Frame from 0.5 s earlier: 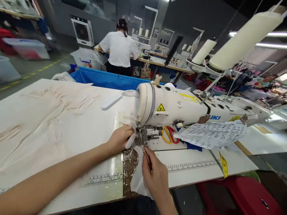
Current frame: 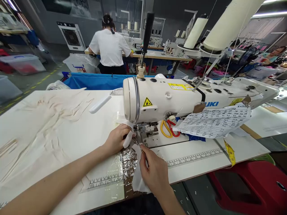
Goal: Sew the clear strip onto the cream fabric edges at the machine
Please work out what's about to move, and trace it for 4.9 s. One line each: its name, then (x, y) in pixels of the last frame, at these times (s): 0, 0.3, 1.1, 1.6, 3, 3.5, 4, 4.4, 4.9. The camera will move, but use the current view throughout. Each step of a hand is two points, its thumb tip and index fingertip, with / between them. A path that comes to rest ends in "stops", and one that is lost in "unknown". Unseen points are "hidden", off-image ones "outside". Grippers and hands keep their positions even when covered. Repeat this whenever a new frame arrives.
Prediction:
wooden-handled awl: (144, 155) (144, 154) (143, 151) (143, 151) hidden hidden hidden (152, 169) (149, 162)
cream fabric piece: (138, 167) (138, 166) (137, 164) (137, 163) (142, 171) (144, 174) (142, 177) (139, 173) (137, 169)
left hand: (133, 134)/(133, 137) (134, 133)/(132, 137) (133, 135)/(133, 135) (133, 133)/(131, 136) (132, 149)/(136, 145) (127, 142)/(137, 137) (130, 139)/(137, 136) (128, 138)/(136, 134) (129, 140)/(136, 135)

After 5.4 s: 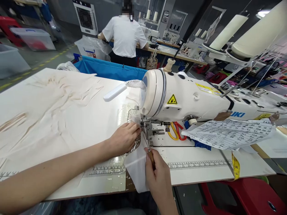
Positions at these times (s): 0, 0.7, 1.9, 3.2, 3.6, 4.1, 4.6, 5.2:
wooden-handled awl: (150, 154) (145, 168) (148, 143) (153, 183) (154, 178) (154, 170) (150, 163) (146, 152)
cream fabric piece: (136, 159) (135, 164) (135, 148) (139, 170) (140, 170) (142, 166) (142, 160) (137, 151)
left hand: (135, 136)/(142, 131) (138, 127)/(139, 129) (137, 128)/(139, 128) (138, 141)/(144, 136) (139, 143)/(144, 133) (140, 148)/(145, 136) (140, 150)/(146, 139) (136, 137)/(142, 131)
right hand: (149, 155)/(144, 150) (145, 172)/(139, 160) (151, 148)/(146, 140) (157, 192)/(149, 178) (157, 187)/(150, 172) (159, 176)/(151, 164) (155, 169)/(147, 158) (151, 159)/(144, 149)

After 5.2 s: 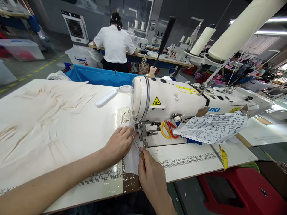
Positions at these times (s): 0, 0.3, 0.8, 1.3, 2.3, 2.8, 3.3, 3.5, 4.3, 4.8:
wooden-handled awl: (141, 153) (141, 156) (157, 161) (158, 161) (156, 160) (137, 154) (137, 149) (133, 150) (130, 151) (133, 152)
cream fabric piece: (133, 153) (133, 153) (131, 137) (129, 132) (127, 124) (125, 119) (126, 117) (126, 115) (121, 116) (121, 116)
cream fabric piece: hidden hidden hidden hidden hidden hidden hidden hidden (28, 185) (2, 186)
left hand: (131, 140)/(136, 133) (133, 144)/(138, 136) (138, 151)/(139, 140) (136, 153)/(140, 140) (135, 149)/(138, 136) (133, 141)/(137, 134) (133, 139)/(136, 133) (131, 139)/(136, 134) (19, 178)/(25, 183) outside/(14, 148)
right hand: (145, 158)/(139, 150) (145, 162)/(139, 153) (155, 164)/(150, 159) (155, 164)/(151, 159) (154, 163)/(153, 152) (136, 152)/(132, 147) (137, 149)/(134, 143) (135, 151)/(133, 145) (130, 158)/(128, 145) (125, 156)/(125, 147)

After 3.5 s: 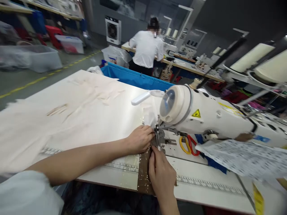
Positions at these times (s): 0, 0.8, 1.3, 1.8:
cream fabric piece: hidden (70, 152) (67, 147) (135, 167)
left hand: (150, 141)/(155, 138) (68, 144)/(68, 149) (68, 120)/(77, 121) outside
right hand: (156, 154)/(153, 148) (149, 160)/(148, 146) (148, 156)/(145, 147) (136, 149)/(132, 143)

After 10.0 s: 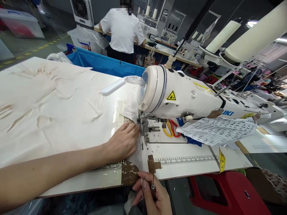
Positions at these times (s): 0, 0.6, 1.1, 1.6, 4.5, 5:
wooden-handled awl: (153, 187) (148, 185) (143, 183) (148, 146) hidden hidden
cream fabric piece: (139, 158) (135, 173) (135, 152) (137, 151) (144, 170) (137, 176)
left hand: (136, 142)/(139, 133) (133, 130)/(137, 128) (136, 124)/(136, 127) (137, 125)/(137, 126) (131, 134)/(141, 131) (130, 134)/(140, 130)

